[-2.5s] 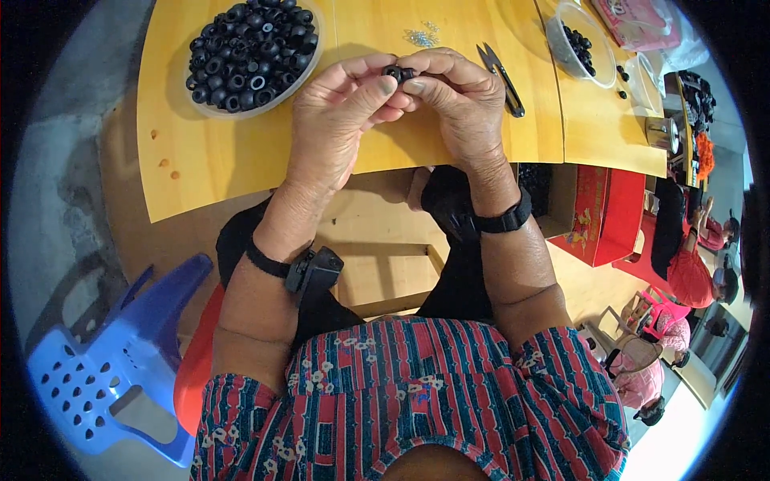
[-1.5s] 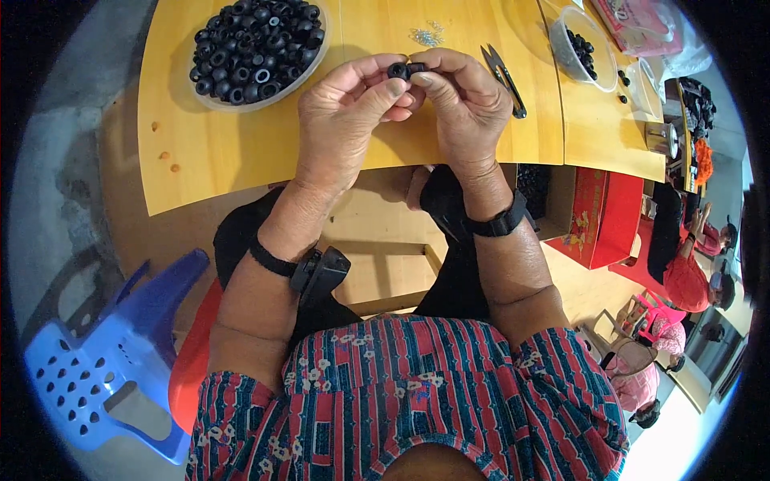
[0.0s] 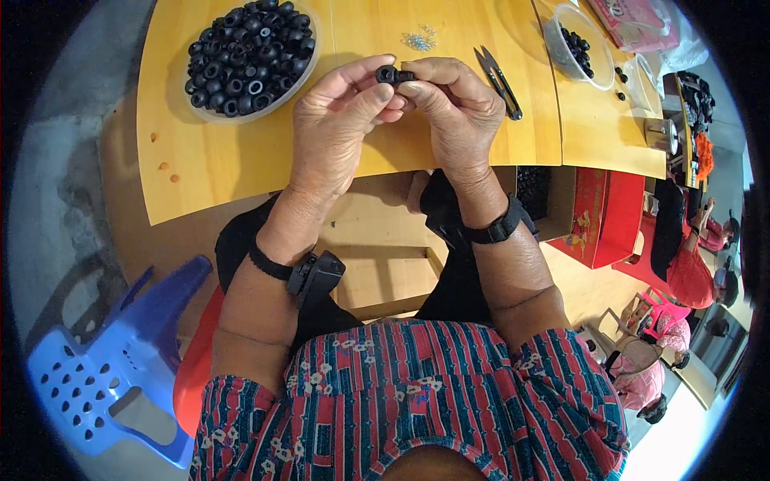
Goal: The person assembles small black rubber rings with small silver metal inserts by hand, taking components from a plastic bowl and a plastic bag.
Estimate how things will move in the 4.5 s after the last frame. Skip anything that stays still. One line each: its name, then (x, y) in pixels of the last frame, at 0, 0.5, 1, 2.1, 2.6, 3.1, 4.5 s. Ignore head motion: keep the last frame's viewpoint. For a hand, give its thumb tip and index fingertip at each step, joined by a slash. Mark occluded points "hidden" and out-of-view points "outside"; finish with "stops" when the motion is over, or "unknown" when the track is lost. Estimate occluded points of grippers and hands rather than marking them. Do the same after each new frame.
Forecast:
black round ring shell: (386, 75) (386, 75) (385, 75) (380, 76) (390, 80) (396, 84) (406, 85)
small black plunger insert: (405, 77) (407, 78) (405, 79) (398, 79) (406, 82) (412, 87) (420, 86)
right hand: (405, 84)/(409, 73) (408, 86)/(410, 72) (407, 88)/(409, 76) (401, 88)/(402, 77) (412, 82)/(407, 70) (421, 86)/(396, 92) (438, 76)/(385, 80)

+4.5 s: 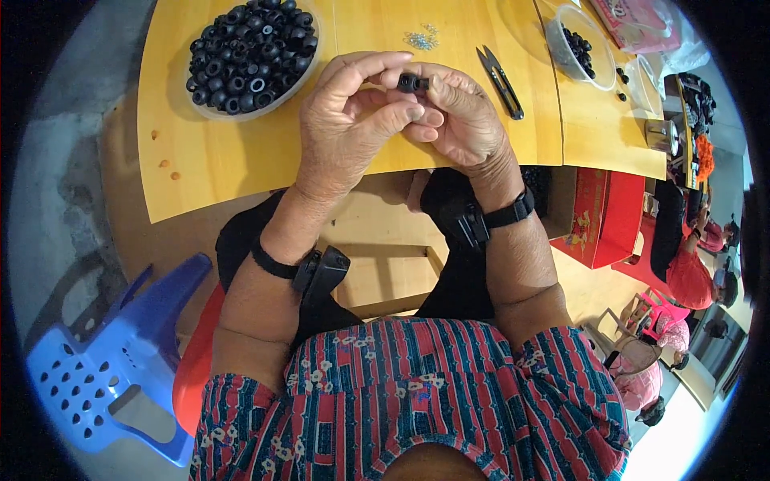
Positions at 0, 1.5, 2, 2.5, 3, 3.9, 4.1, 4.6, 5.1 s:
black round ring shell: (408, 83) (391, 88) (389, 88) (395, 90) (383, 88) (399, 86) (404, 86) (400, 89) (382, 96)
small black plunger insert: (422, 84) (404, 86) (402, 87) (407, 90) hidden hidden (415, 90) (413, 94) hidden
left hand: (412, 107)/(404, 62) (399, 97)/(393, 76) (394, 95)/(391, 78) (404, 100)/(400, 79) (428, 109)/(406, 63) (413, 87)/(414, 64) (399, 85)/(414, 60) (400, 86)/(416, 65) (416, 103)/(404, 68)
right hand: (441, 75)/(387, 78) (419, 78)/(396, 110) (418, 79)/(398, 110) (425, 79)/(391, 100) (393, 91)/(369, 96) (423, 84)/(391, 96) (439, 86)/(396, 98) (437, 86)/(385, 97) (390, 102)/(371, 103)

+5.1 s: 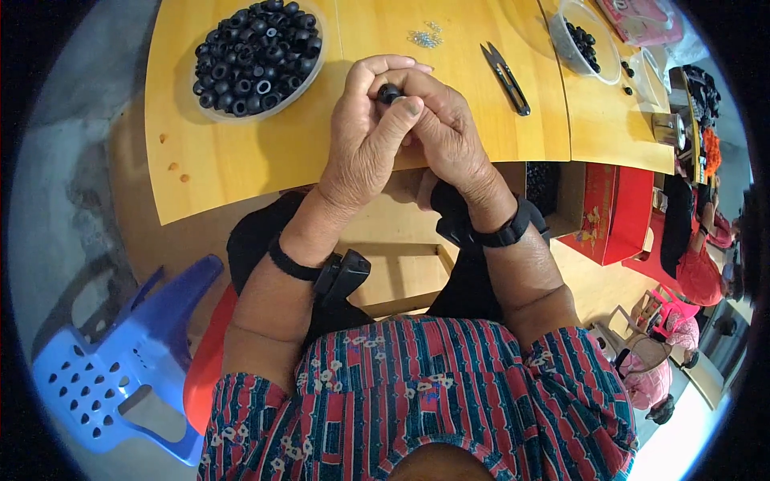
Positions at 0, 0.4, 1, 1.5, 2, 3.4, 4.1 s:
black round ring shell: (389, 94) (404, 83) (556, 41) hidden hidden hidden hidden
left hand: (423, 100)/(410, 65) (383, 75)/(399, 52) (396, 75)/(404, 49) (443, 103)/(451, 80) (475, 106)/(470, 87) (463, 93)/(469, 79) (434, 73)/(431, 50)
right hand: (397, 100)/(378, 101) (422, 68)/(385, 85) (568, 36)/(549, 37) (539, 51)/(534, 40) (387, 38)/(384, 25) (400, 36)/(400, 23) (408, 36)/(403, 19)

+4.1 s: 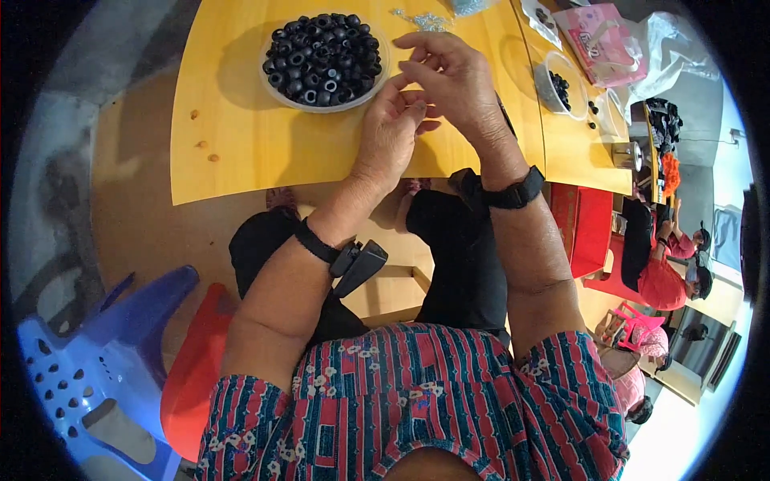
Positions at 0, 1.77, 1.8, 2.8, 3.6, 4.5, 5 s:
right hand: (408, 64)/(405, 48) (436, 101)/(430, 88) (435, 103)/(430, 87) (463, 89)/(464, 81) (456, 68)/(457, 64) (471, 96)/(475, 97) (465, 145)/(460, 134)

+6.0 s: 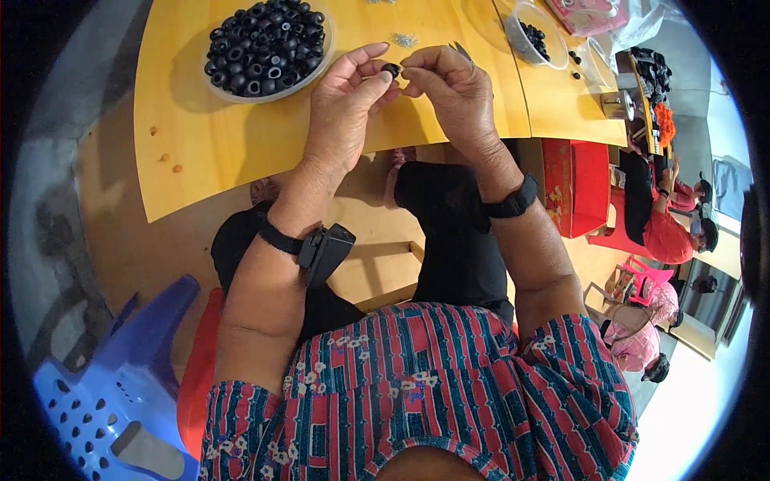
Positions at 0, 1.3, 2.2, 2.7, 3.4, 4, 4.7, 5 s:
right hand: (411, 72)/(409, 69) (419, 74)/(415, 61) (320, 53)/(334, 40) (323, 55)/(340, 46) (330, 54)/(329, 48) (302, 37)/(292, 31) (291, 41)/(287, 33) (294, 42)/(286, 32)

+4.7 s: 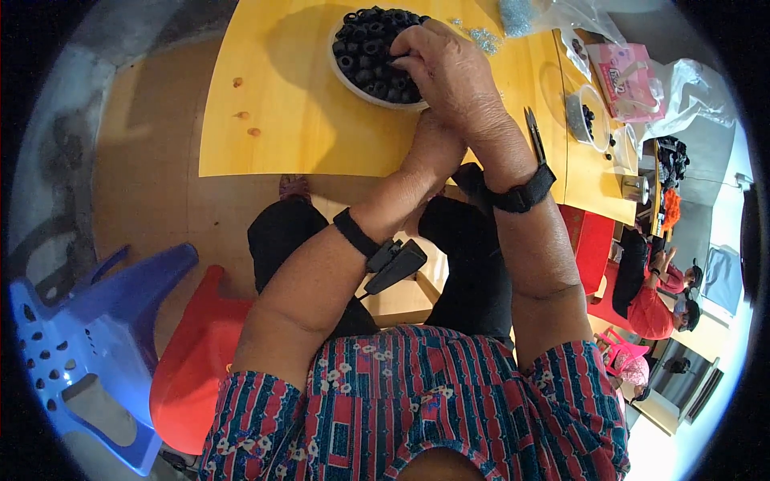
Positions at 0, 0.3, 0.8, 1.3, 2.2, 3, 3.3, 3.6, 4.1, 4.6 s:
black round ring shell: hidden hidden hidden (471, 105) (453, 93) (447, 96) (445, 97) (443, 98) (435, 95) (437, 100)
small black plunger insert: hidden hidden (438, 53) (484, 81) (480, 93) (478, 87) (471, 94) (476, 94) hidden hidden
left hand: (473, 112)/(475, 86) (473, 111)/(472, 88) (485, 117)/(488, 101) (467, 106)/(470, 87) (453, 93)/(463, 85) (454, 85)/(474, 81) (446, 86)/(463, 86) (422, 71)/(453, 78) (399, 62)/(443, 70) (402, 68)/(447, 78)
right hand: (404, 60)/(402, 51) (406, 63)/(403, 49) (442, 65)/(445, 52) (494, 94)/(492, 86) (484, 103)/(488, 94) (484, 96)/(481, 91) (477, 104)/(477, 94) (481, 105)/(480, 100) (467, 111)/(461, 110) (435, 135)/(434, 116)

